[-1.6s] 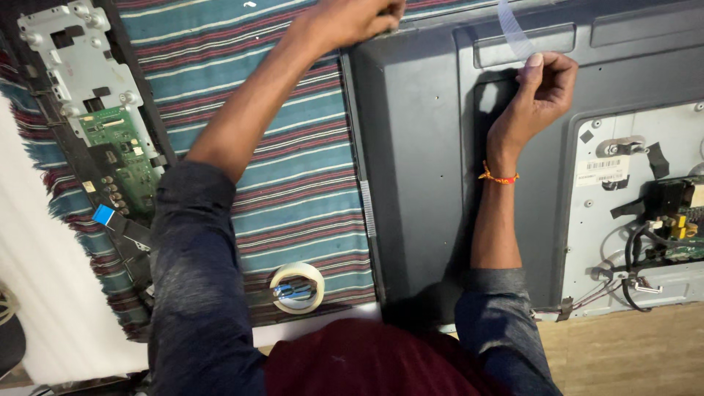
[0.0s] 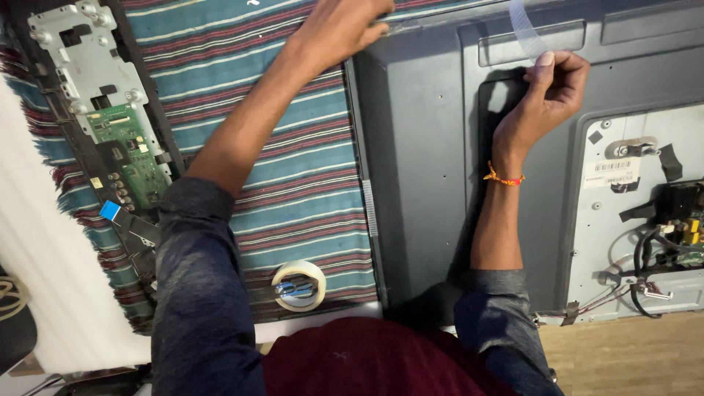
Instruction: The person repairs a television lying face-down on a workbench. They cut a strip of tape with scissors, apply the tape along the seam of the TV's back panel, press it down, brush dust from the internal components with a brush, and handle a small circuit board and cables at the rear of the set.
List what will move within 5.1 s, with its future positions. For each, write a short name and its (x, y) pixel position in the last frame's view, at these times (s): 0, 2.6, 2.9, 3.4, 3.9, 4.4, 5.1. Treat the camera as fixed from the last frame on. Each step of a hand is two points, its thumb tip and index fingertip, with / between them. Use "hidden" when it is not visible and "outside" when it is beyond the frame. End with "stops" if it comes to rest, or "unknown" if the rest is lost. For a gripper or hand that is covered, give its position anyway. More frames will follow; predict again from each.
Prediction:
strip of translucent tape: (525, 30) (519, 28) (521, 30) (521, 30) (532, 29) (532, 28) (555, 26)
left hand: (388, 31)/(386, 14) (384, 46)/(387, 15) (403, 73)/(407, 28) (372, 75)/(367, 35) (359, 57)/(377, 36) (371, 40)/(392, 38) (397, 34)/(418, 33)
right hand: (549, 54)/(545, 63) (545, 52)/(540, 63) (546, 52)/(542, 64) (544, 53)/(540, 65) (553, 53)/(547, 64) (557, 53)/(553, 62) (576, 49)/(570, 59)

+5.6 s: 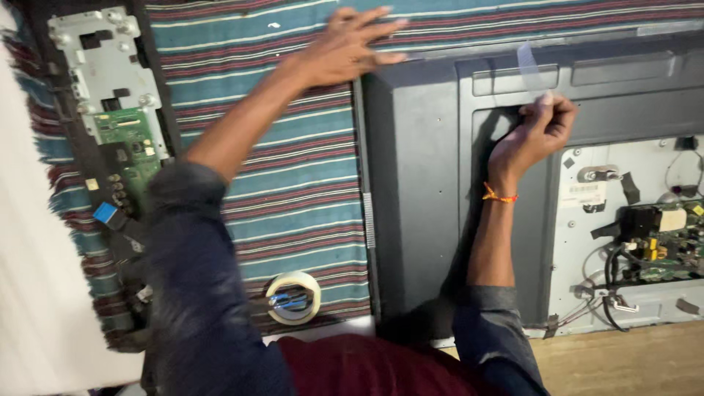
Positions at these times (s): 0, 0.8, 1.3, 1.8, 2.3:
strip of translucent tape: (530, 68) (522, 63) (528, 65) (526, 67) (502, 57)
left hand: (382, 64)/(405, 64) (348, 59)/(348, 47) (381, 60)/(398, 37) (391, 49)/(412, 28) (313, 13)/(300, 27)
right hand: (549, 89)/(544, 97) (544, 83)/(539, 90) (549, 80)/(542, 89) (549, 78)/(543, 89) (525, 75)/(523, 83)

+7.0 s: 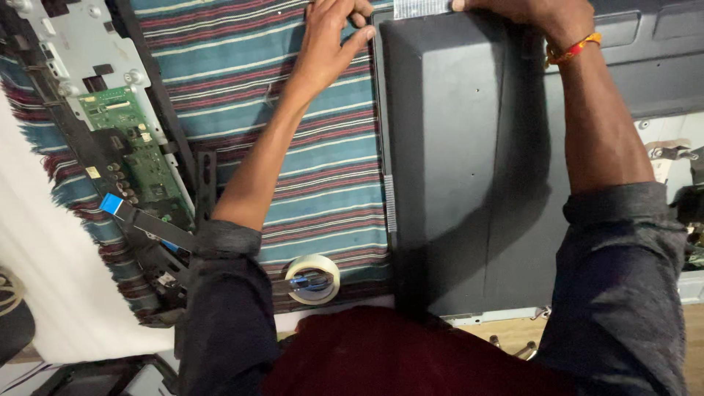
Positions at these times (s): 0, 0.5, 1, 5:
left hand: (373, 30)/(368, 14) (373, 26)/(369, 8) (428, 55)/(421, 15) outside

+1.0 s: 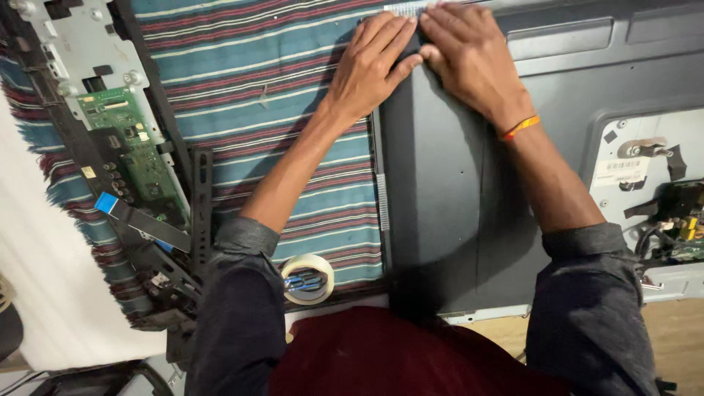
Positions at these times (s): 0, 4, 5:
left hand: (417, 59)/(409, 21) outside (508, 320)/(505, 311)
right hand: (432, 47)/(433, 23) (422, 246)/(429, 247) (507, 355)/(511, 357)

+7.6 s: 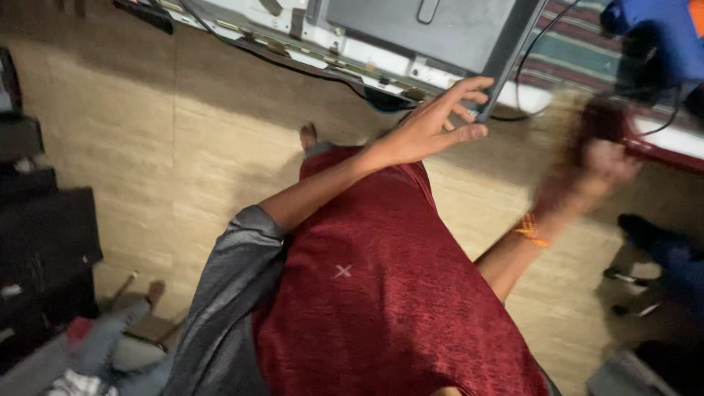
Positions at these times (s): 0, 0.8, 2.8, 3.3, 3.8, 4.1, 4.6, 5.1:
red-handled paintbrush: (611, 126) (425, 65) hidden hidden outside outside outside outside
left hand: (475, 134)/(481, 94) (231, 110)/(244, 109) (176, 47)/(196, 54) (124, 35)/(141, 37) (87, 11)/(101, 10) (115, 43)/(128, 49) (140, 76)/(152, 78) (78, 69)/(92, 65)
right hand: (585, 142)/(621, 126) (391, 20)/(393, 42) unknown

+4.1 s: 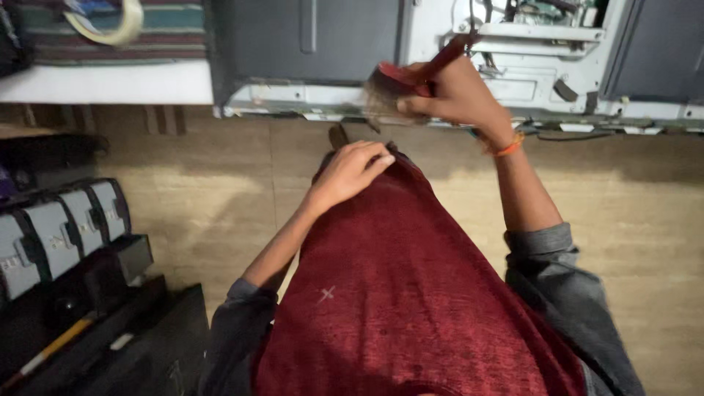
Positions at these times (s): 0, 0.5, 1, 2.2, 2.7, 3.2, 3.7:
red-handled paintbrush: (409, 79) (431, 108) (232, 125) (380, 206) (424, 193) (420, 186) (414, 182)
left hand: (390, 159)/(386, 159) (377, 177)/(376, 175) (307, 185)/(309, 178) (322, 119)/(309, 91) (303, 112)/(292, 92) (277, 114)/(269, 104) (294, 101)/(280, 98)
right hand: (419, 80)/(425, 62) (419, 114)/(423, 91) (260, 136)/(245, 111) (371, 203)/(374, 187) (407, 185)/(418, 174) (401, 179)/(410, 167) (393, 175)/(403, 162)

